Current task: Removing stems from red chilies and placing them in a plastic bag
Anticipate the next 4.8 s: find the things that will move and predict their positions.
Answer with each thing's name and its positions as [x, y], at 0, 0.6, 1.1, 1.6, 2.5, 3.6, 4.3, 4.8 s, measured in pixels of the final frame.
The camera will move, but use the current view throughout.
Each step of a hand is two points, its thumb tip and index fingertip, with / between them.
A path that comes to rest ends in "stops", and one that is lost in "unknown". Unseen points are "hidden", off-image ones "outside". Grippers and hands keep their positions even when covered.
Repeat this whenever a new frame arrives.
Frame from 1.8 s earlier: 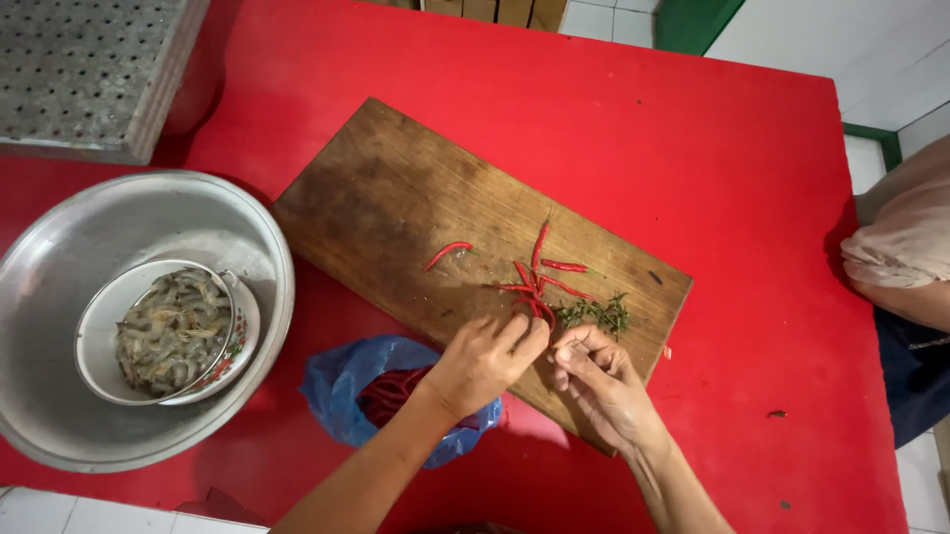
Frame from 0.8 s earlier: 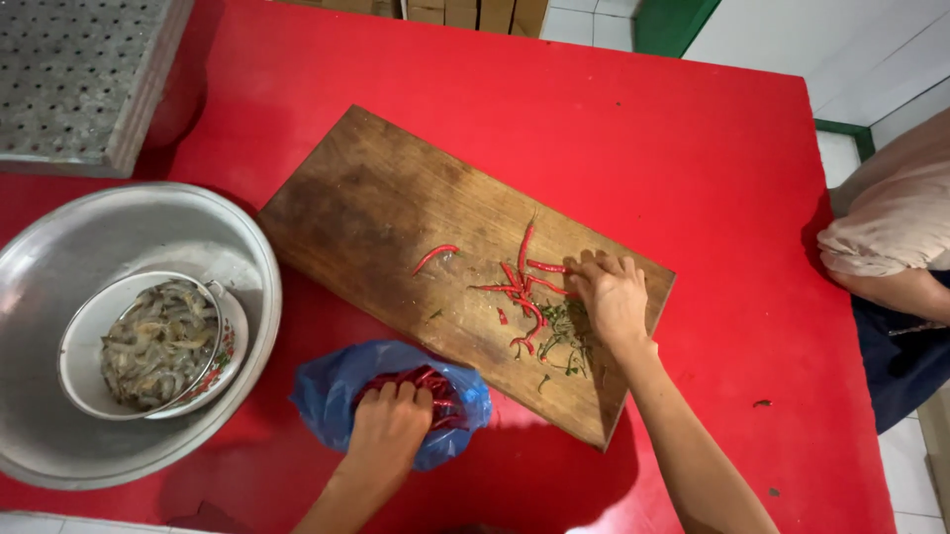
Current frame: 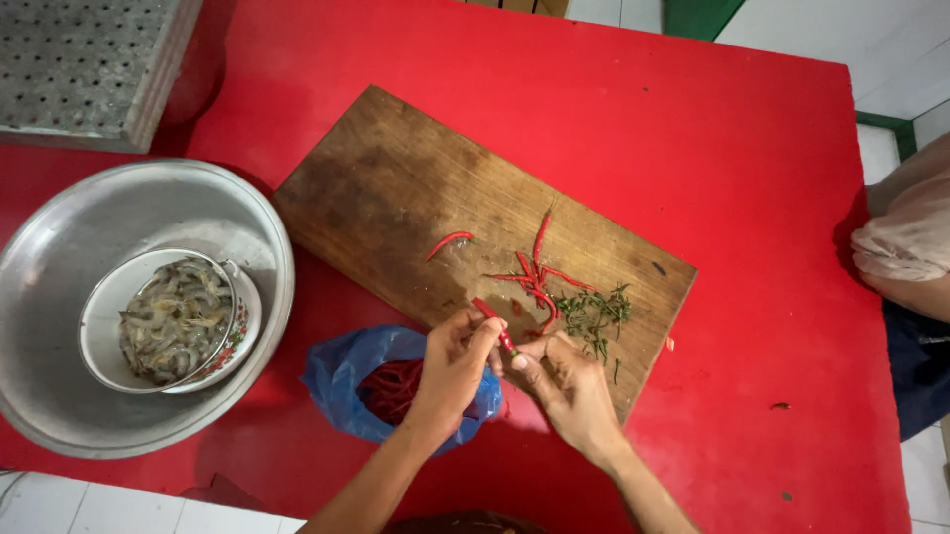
slender red chili: [567, 277] [567, 277] [550, 308] [532, 343] hidden hidden hidden hidden
left hand: [499, 319]/[494, 340] [434, 388]/[423, 385] [472, 367]/[457, 372] [538, 356]/[533, 338] [427, 396]/[435, 373] [481, 333]/[487, 337] [448, 393]/[444, 389] [499, 334]/[493, 301]
right hand: [520, 361]/[516, 363] [570, 313]/[573, 290] [552, 269]/[557, 267] [542, 347]/[540, 338] [516, 271]/[519, 256] [496, 352]/[492, 348] [557, 219]/[568, 221] [562, 252]/[569, 253]

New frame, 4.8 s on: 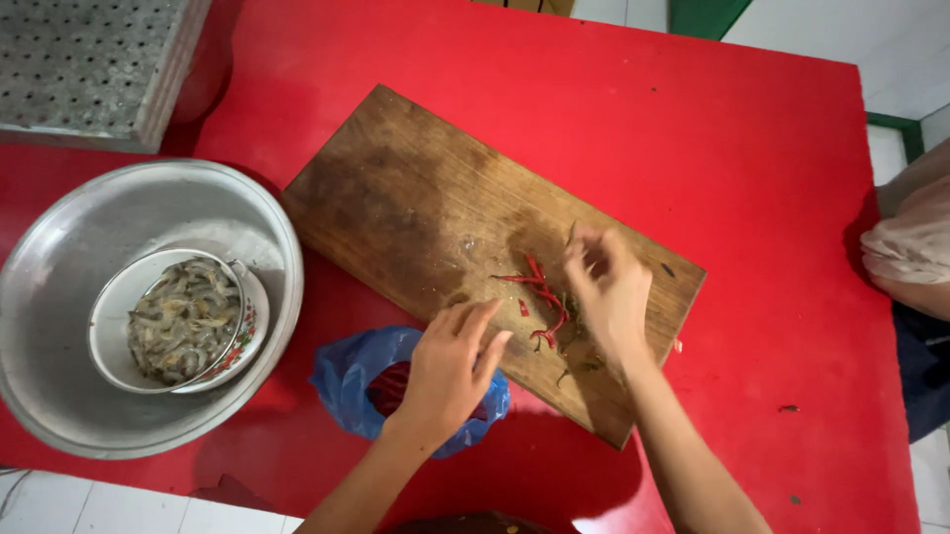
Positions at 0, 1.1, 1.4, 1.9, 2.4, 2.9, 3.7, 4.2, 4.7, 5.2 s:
hooked red chili: [558, 306] [558, 306] [558, 318] [558, 339] [545, 319] hidden hidden hidden hidden hidden
straight red chili: [534, 270] [534, 270] [534, 270] [534, 270] [534, 270] [534, 270] [536, 270] [566, 283] [527, 323] [535, 327]
left hand: [506, 336]/[500, 303] [433, 398]/[439, 393] [488, 374]/[491, 377] [560, 329]/[564, 331] [546, 325]/[531, 325] [460, 381]/[457, 379] [486, 377]/[477, 382] [498, 350]/[500, 343] [535, 324]/[533, 313] [537, 348]/[524, 338]
right hand: [570, 254]/[577, 255] [583, 300]/[580, 286] [551, 297]/[554, 282] [557, 329]/[558, 315] [562, 324]/[563, 318] [604, 313]/[614, 319] [549, 283]/[553, 281] [571, 289]/[565, 276] [530, 328]/[531, 320] [526, 339]/[529, 332]

